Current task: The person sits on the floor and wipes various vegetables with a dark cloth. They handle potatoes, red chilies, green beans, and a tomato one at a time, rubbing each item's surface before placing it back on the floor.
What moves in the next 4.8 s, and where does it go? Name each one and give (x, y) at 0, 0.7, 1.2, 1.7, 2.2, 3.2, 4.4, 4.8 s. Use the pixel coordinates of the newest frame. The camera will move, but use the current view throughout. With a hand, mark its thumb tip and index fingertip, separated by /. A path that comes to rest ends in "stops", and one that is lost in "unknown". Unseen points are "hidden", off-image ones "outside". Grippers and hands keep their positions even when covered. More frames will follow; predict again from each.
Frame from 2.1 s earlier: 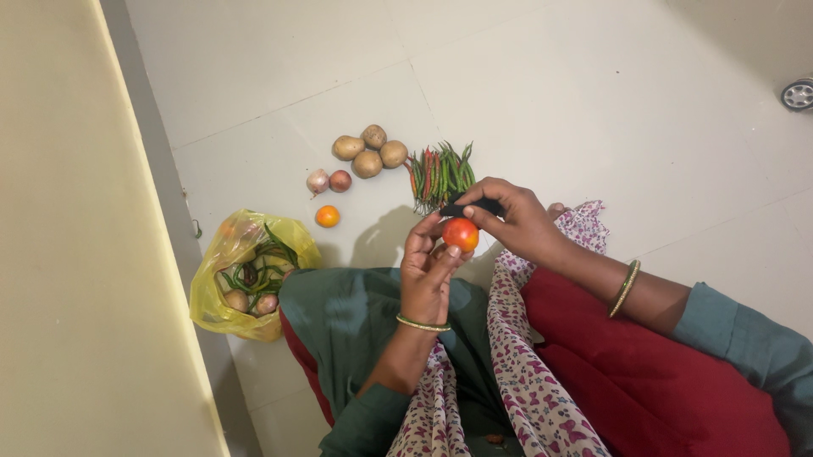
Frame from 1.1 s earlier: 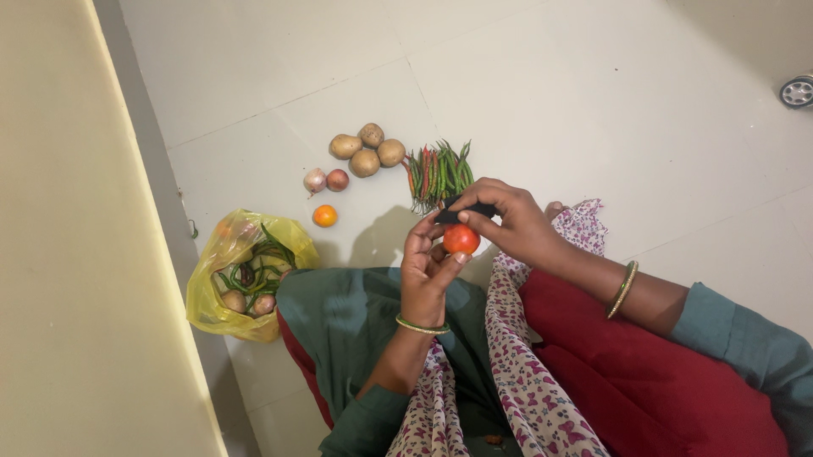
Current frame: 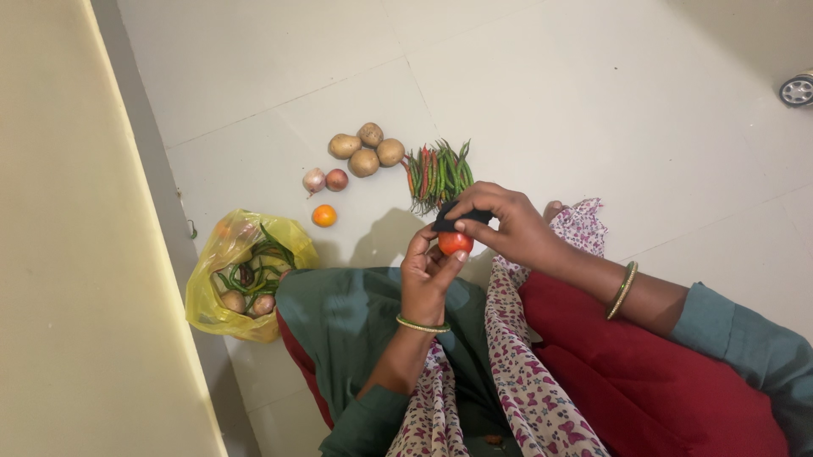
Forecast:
red tomato: (455, 242) (435, 229) (459, 239) (436, 229) (457, 242) (450, 238) (443, 236) (450, 240)
left hand: (463, 253)/(446, 225) (443, 240)/(424, 213) (459, 252)/(445, 220) (436, 239)/(424, 211) (462, 253)/(441, 215) (452, 247)/(437, 223) (451, 243)/(432, 218) (447, 250)/(437, 221)

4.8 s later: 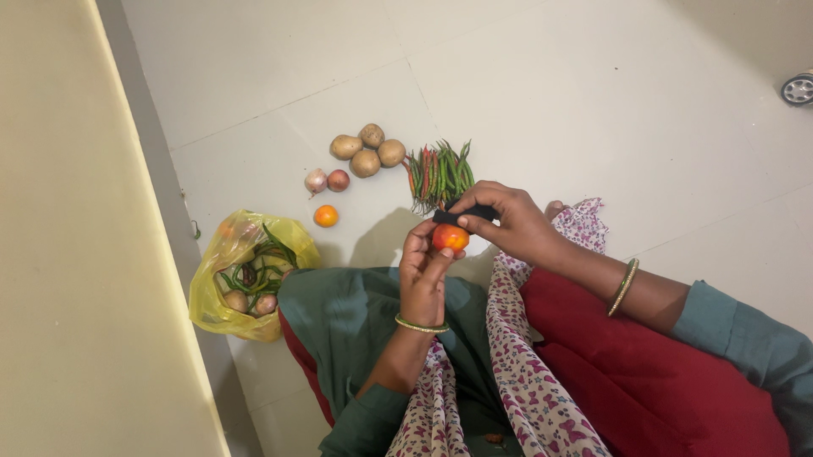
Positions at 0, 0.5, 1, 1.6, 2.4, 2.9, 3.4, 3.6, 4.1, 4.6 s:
red tomato: (450, 239) (434, 230) (451, 239) (434, 228) (450, 242) (437, 233) (456, 243) (456, 243) (442, 236) (453, 244)
left hand: (447, 249)/(437, 221) (436, 239)/(424, 209) (450, 246)/(431, 212) (435, 238)/(421, 214) (462, 250)/(441, 218) (447, 241)/(429, 217) (462, 254)/(449, 225) (457, 253)/(443, 223) (443, 245)/(433, 216) (456, 249)/(449, 224)

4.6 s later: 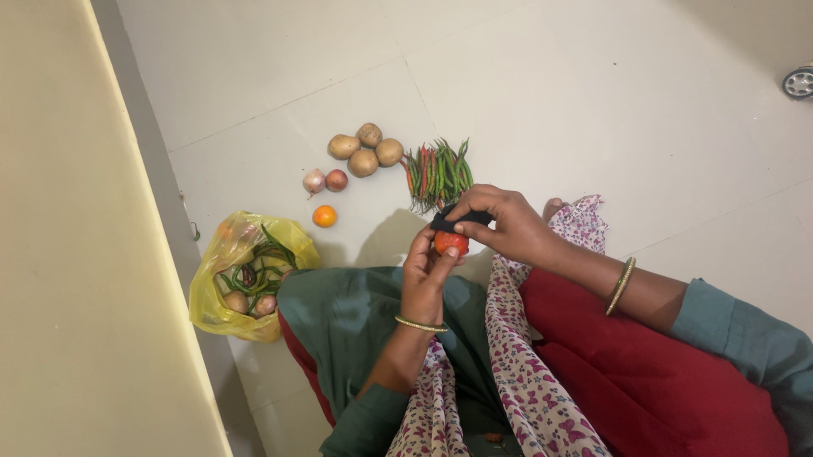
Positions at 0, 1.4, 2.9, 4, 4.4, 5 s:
left hand: (454, 248)/(447, 222) (443, 245)/(439, 221) (444, 246)/(440, 221) (450, 245)/(432, 218) (454, 248)/(436, 223) (445, 242)/(428, 220)

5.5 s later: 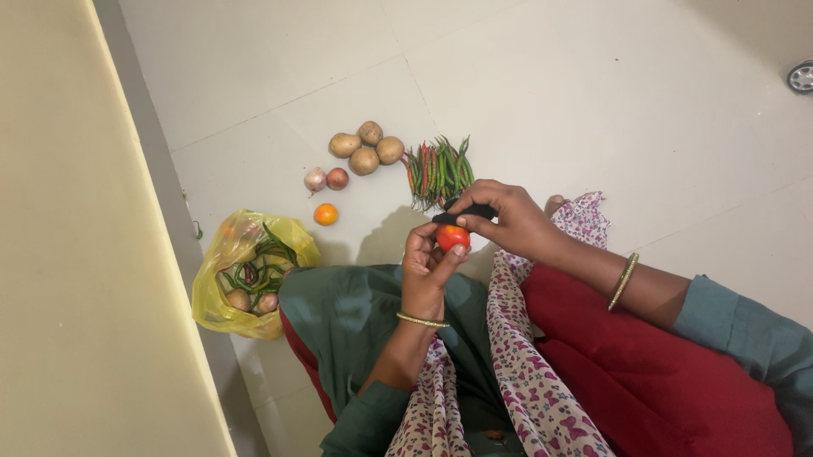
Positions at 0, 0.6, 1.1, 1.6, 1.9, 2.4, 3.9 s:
red tomato: (452, 239) (439, 232) (438, 225) (440, 233) (388, 237) (306, 224) (316, 220)
dark cloth: (464, 213) (465, 217) (470, 221) (471, 221) (470, 223) (474, 228) (475, 237)
left hand: (459, 247)/(440, 223) (446, 239)/(428, 220) (443, 237)/(427, 216) (446, 246)/(427, 223) (396, 244)/(378, 224) (316, 227)/(290, 210) (315, 224)/(306, 203)
right hand: (462, 223)/(454, 213) (460, 224)/(458, 214) (465, 229)/(467, 220) (465, 226)/(469, 216) (468, 228)/(474, 219) (475, 233)/(478, 225) (476, 244)/(478, 236)

